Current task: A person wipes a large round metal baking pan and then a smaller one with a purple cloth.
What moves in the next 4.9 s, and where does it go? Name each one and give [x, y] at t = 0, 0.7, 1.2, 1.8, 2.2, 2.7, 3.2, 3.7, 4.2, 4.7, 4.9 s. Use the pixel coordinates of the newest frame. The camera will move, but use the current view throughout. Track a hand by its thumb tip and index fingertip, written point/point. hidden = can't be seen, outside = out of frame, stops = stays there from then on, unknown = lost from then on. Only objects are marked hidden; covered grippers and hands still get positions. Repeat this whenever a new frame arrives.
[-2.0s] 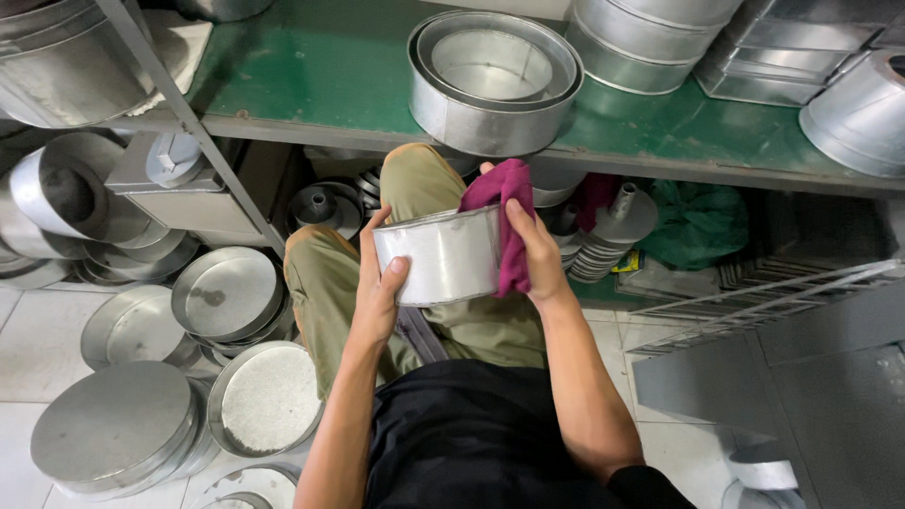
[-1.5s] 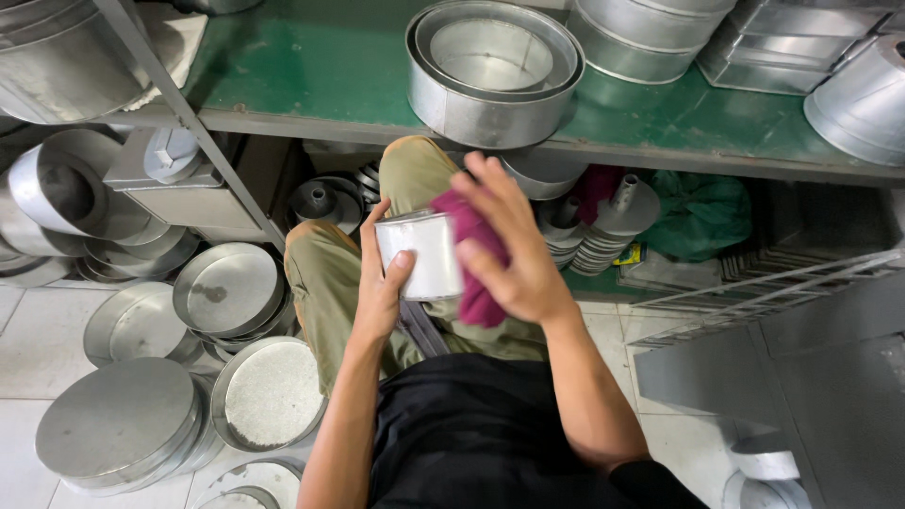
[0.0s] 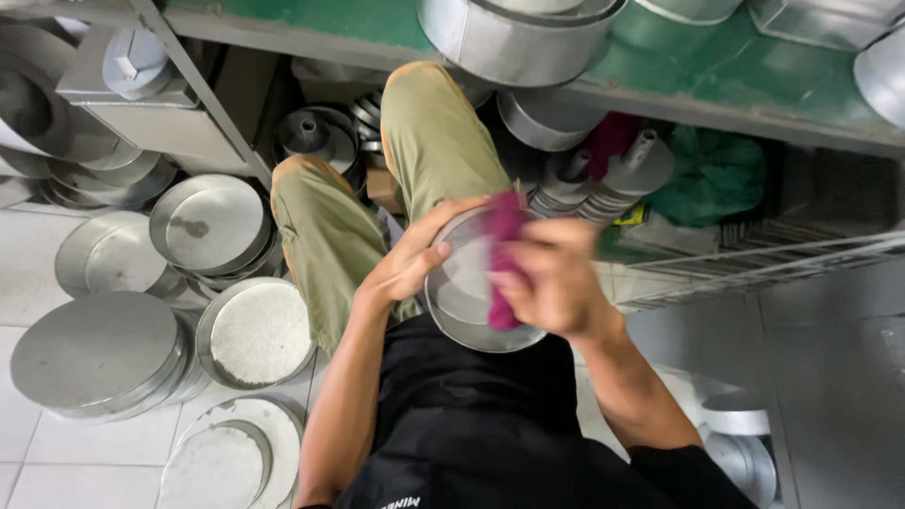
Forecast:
small round metal baking pan: [488, 279] [498, 298] [495, 296] [504, 291] [497, 292] [513, 293] [504, 287] [504, 288] [515, 283] [512, 213] [478, 189]
purple cloth: [506, 259] [486, 262] [465, 279] [481, 258] [465, 267] [479, 315] [455, 289] [455, 289] [470, 308] [486, 177] [439, 161]
left hand: [454, 257]/[490, 207] [463, 263]/[503, 227] [463, 265]/[500, 227] [470, 263]/[504, 222] [458, 263]/[497, 225] [485, 268]/[514, 224] [458, 264]/[494, 218] [463, 267]/[498, 220] [470, 264]/[501, 217] [451, 239]/[440, 166] [422, 234]/[402, 162]
right hand: [512, 270]/[522, 226] [470, 310]/[471, 273] [442, 306]/[445, 298] [473, 285]/[479, 269] [460, 304]/[452, 286] [487, 333]/[493, 329] [453, 288]/[455, 298] [446, 286]/[446, 287] [480, 314]/[486, 324] [466, 201]/[487, 159] [429, 215]/[426, 149]

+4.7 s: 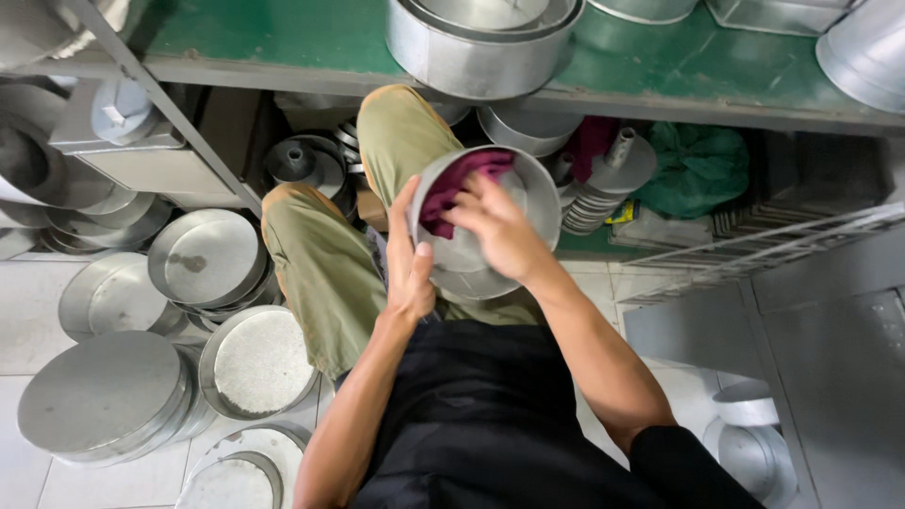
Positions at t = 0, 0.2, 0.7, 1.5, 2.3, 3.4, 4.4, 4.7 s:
small round metal baking pan: [485, 222] [450, 202] [452, 206] [454, 205] [459, 208] stops
purple cloth: [460, 189] [414, 178] [410, 224] [432, 175] [450, 194] [435, 230] [462, 201] [437, 228]
left hand: [426, 252]/[413, 183] [398, 250]/[376, 183] [389, 230]/[379, 177] [399, 226]/[390, 173] [407, 224]/[398, 171] [401, 227]/[399, 176] [415, 224]/[405, 166] [402, 228]/[409, 175]
right hand: [441, 214]/[460, 172] [410, 231]/[401, 168] [436, 262]/[405, 243] [441, 212]/[442, 186] [468, 212]/[473, 215] [458, 278]/[466, 275] [480, 226]/[482, 212] [436, 276]/[445, 272]

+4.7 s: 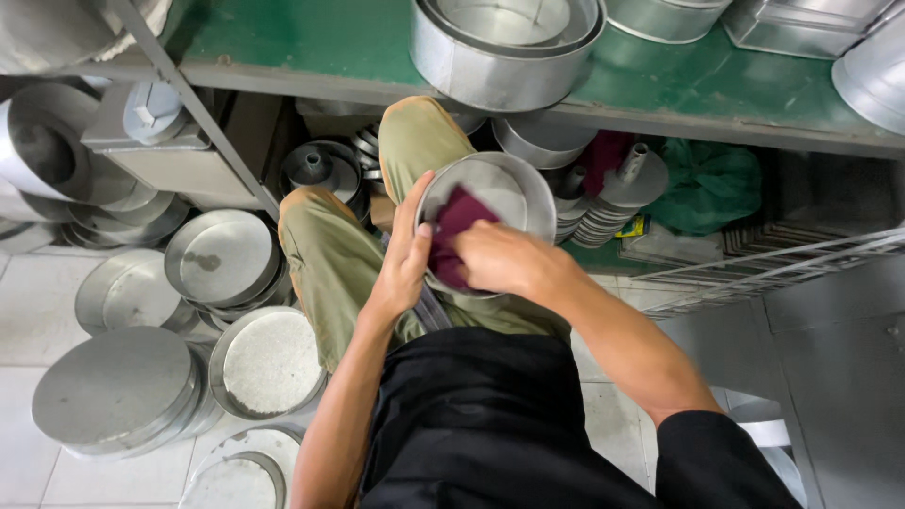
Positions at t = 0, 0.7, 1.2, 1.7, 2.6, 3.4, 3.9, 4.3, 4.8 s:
small round metal baking pan: [485, 222] [480, 218] [484, 219] [482, 219] [483, 222] [484, 224] [487, 194] [494, 193] [504, 188]
purple cloth: [457, 235] [440, 227] [472, 195] [458, 202] [439, 236] [453, 240] [472, 198] [472, 212] [478, 250]
left hand: [426, 233]/[434, 182] [421, 228]/[423, 180] [425, 231]/[427, 181] [423, 232]/[425, 183] [427, 232]/[427, 185] [427, 233]/[427, 183] [457, 262]/[396, 185] [469, 279]/[408, 181] [487, 282]/[411, 191]
right hand: [454, 282]/[462, 279] [446, 254]/[431, 252] [491, 213]/[487, 202] [469, 213]/[470, 188] [437, 237]/[433, 241] [456, 256]/[441, 253] [498, 221]/[463, 179] [497, 221]/[481, 208] [471, 254]/[479, 259]

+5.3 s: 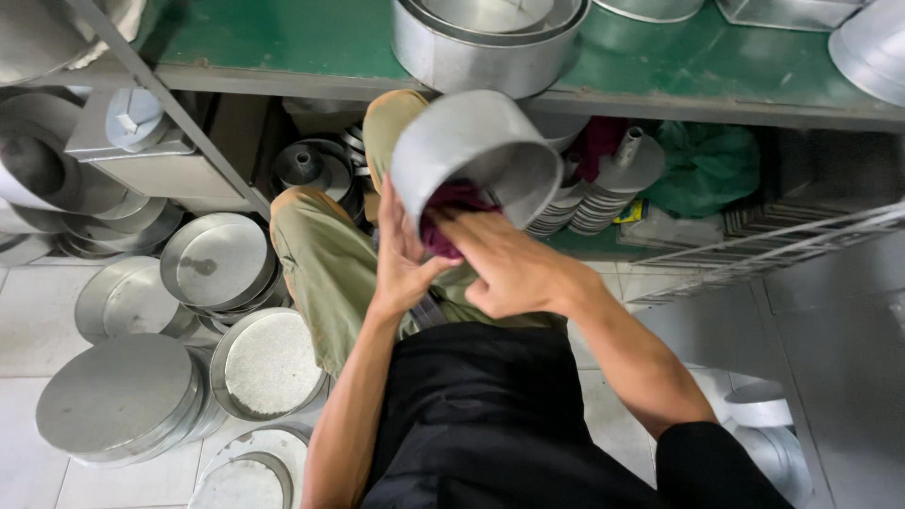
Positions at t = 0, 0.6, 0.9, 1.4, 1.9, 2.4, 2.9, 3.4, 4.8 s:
small round metal baking pan: [477, 173] [454, 173] [454, 185] [433, 196] [437, 198] [451, 196] [462, 193] [467, 191] [466, 179]
purple cloth: [452, 215] [485, 192] [473, 194] [456, 212] [419, 232] [436, 229] [446, 226] [476, 211] [489, 204]
left hand: [464, 266]/[380, 180] [375, 286]/[334, 170] [393, 253]/[381, 179] [358, 268]/[344, 198] [367, 275]/[350, 213] [385, 270]/[368, 207] [399, 264]/[377, 205] [405, 255]/[377, 197] [354, 260]/[343, 177]
right hand: [477, 286]/[434, 244] [499, 227]/[484, 214] [482, 231]/[475, 220] [464, 259]/[462, 234] [429, 297]/[416, 258] [438, 287]/[431, 259] [444, 307]/[439, 260] [479, 273]/[471, 236] [497, 245]/[479, 227]

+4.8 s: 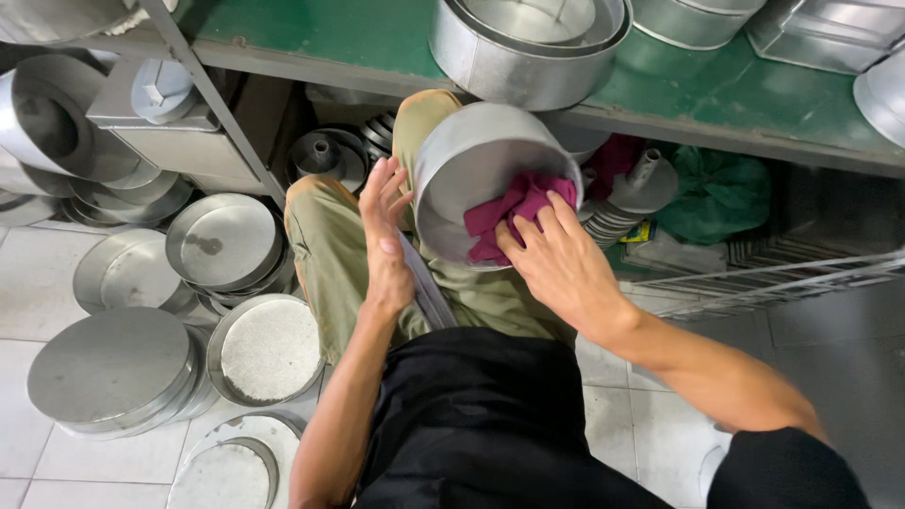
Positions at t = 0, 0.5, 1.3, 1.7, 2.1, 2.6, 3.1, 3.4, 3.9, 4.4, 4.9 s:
small round metal baking pan: [496, 185] [487, 200] [494, 216] [490, 216] [496, 170] [504, 179] [495, 184] [487, 181] [488, 183] [489, 184] [495, 184]
purple cloth: [516, 212] [443, 224] [493, 255] [456, 242] [521, 195] [459, 214] [472, 217] [460, 213] [465, 213] [461, 215] [523, 209]
left hand: [385, 255]/[377, 171] [406, 244]/[398, 187] [413, 253]/[423, 198] [408, 246]/[401, 192] [407, 252]/[395, 182] [429, 239]/[419, 177] [417, 243]/[410, 182] [416, 244]/[404, 183] [418, 243]/[402, 183] [421, 253]/[401, 190] [414, 254]/[390, 181]
right hand: [521, 253]/[504, 234] [442, 310]/[415, 236] [491, 342]/[491, 271] [456, 298]/[447, 253] [521, 244]/[512, 224] [449, 293]/[424, 224] [462, 308]/[440, 229] [434, 303]/[429, 219] [446, 294]/[432, 227] [445, 293]/[431, 225] [512, 259]/[499, 237]

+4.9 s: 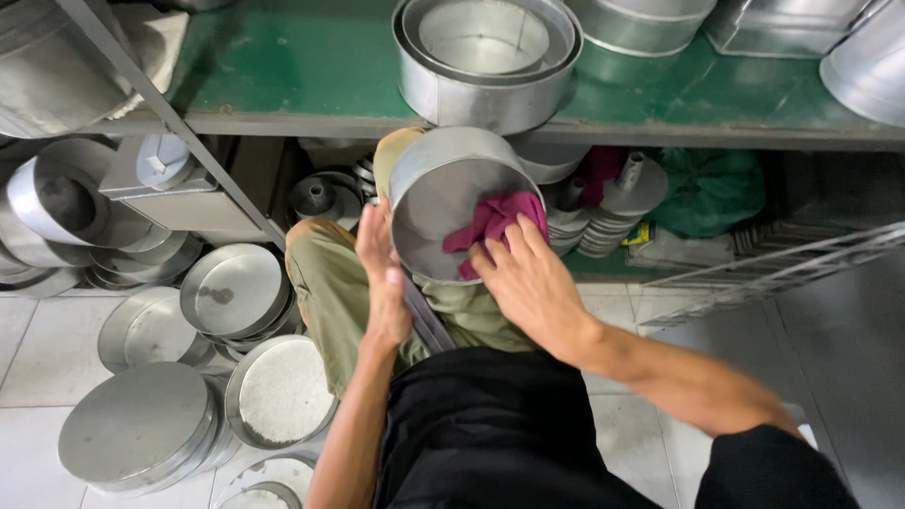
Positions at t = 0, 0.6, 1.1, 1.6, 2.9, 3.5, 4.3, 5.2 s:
small round metal baking pan: [467, 206] [457, 211] [461, 213] [465, 211] [459, 211] [456, 211] [447, 189] [450, 189]
purple cloth: [496, 226] [419, 230] [429, 249] [469, 232] [405, 238] [444, 245] [482, 211] [417, 234]
left hand: [390, 282]/[364, 216] [390, 261]/[372, 210] [390, 266]/[376, 215] [396, 266]/[382, 214] [393, 275]/[376, 225] [387, 270]/[374, 220] [364, 286]/[351, 216] [427, 281]/[376, 214]
right hand: [491, 275]/[477, 255] [413, 311]/[381, 224] [449, 333]/[397, 249] [464, 264]/[456, 255] [406, 243]/[407, 230] [455, 287]/[442, 269] [506, 244]/[502, 234] [434, 266]/[399, 250]

